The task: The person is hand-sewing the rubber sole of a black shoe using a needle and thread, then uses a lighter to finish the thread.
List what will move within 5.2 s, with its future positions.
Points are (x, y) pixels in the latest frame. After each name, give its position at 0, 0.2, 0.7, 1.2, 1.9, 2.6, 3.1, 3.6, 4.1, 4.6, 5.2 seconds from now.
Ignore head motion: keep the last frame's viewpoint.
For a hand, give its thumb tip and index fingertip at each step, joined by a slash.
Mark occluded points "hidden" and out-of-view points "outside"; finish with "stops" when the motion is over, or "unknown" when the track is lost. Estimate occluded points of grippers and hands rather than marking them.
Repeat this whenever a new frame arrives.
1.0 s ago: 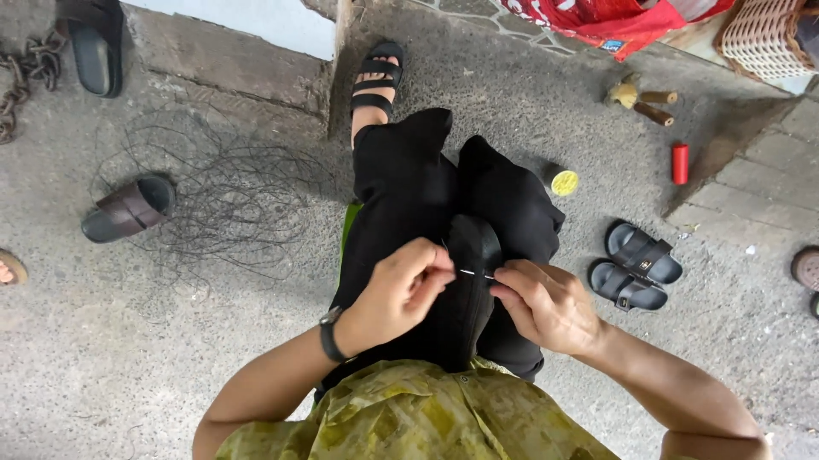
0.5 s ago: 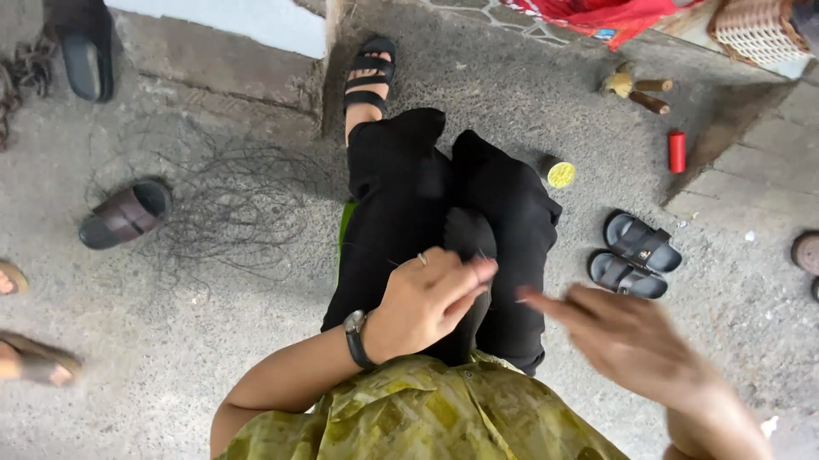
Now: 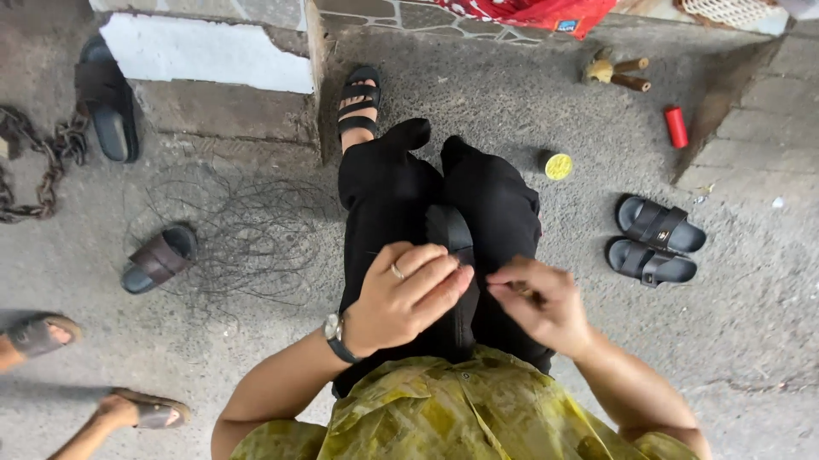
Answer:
wooden-handled sewing awl: (525, 293) (520, 275) (495, 285) (484, 292) (531, 302) hidden hidden hidden (525, 275) (529, 274) (446, 283)
red thread snips: hidden (544, 220) (544, 220) (544, 220) (544, 220) (544, 220) (539, 219) (569, 212) (489, 260) (487, 258) (438, 271)
left hand: (469, 275)/(462, 281) (469, 265)/(470, 269) (455, 260)/(456, 263) (444, 271)/(458, 279) (439, 268)/(433, 288) (419, 270)/(393, 249) (504, 256)/(502, 242) (495, 247)/(495, 247) (472, 255)/(473, 254) (388, 224)/(368, 212) (395, 287)/(398, 283)
right hand: (487, 288)/(486, 277) (491, 280)/(490, 273) (461, 275)/(460, 260) (453, 280)/(456, 266) (505, 305)/(497, 304) (542, 253)/(525, 249) (538, 229)/(549, 224) (558, 222)/(563, 215) (481, 268)/(488, 242) (483, 264)/(483, 243) (464, 254)/(470, 262)

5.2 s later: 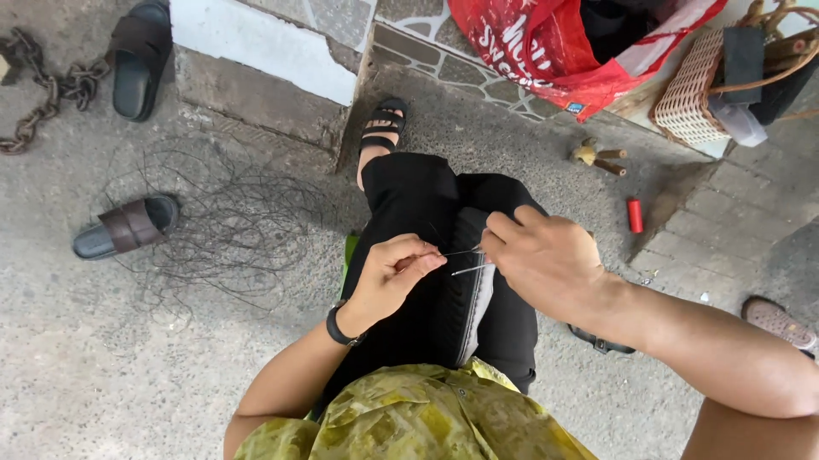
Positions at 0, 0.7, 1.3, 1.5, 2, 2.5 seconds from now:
black rubber-soled shoe: (468, 286) (462, 287) (481, 285) (470, 287) (447, 277) (454, 270)
wooden-handled sewing awl: (481, 267) (532, 270) (556, 271) (594, 295) (478, 323) (499, 337)
red thread snips: (481, 250) (503, 250) (510, 275) (510, 275) (510, 275) hidden
left hand: (439, 259)/(441, 257) (502, 217)/(479, 199) (521, 348)/(533, 256) (487, 376)/(526, 383) (450, 372)/(438, 313) (447, 380)/(444, 328)
right hand: (502, 244)/(508, 250) (497, 253)/(497, 245) (544, 269)/(543, 264) (588, 280)/(584, 274) (460, 324)/(480, 282) (469, 331)/(478, 303)

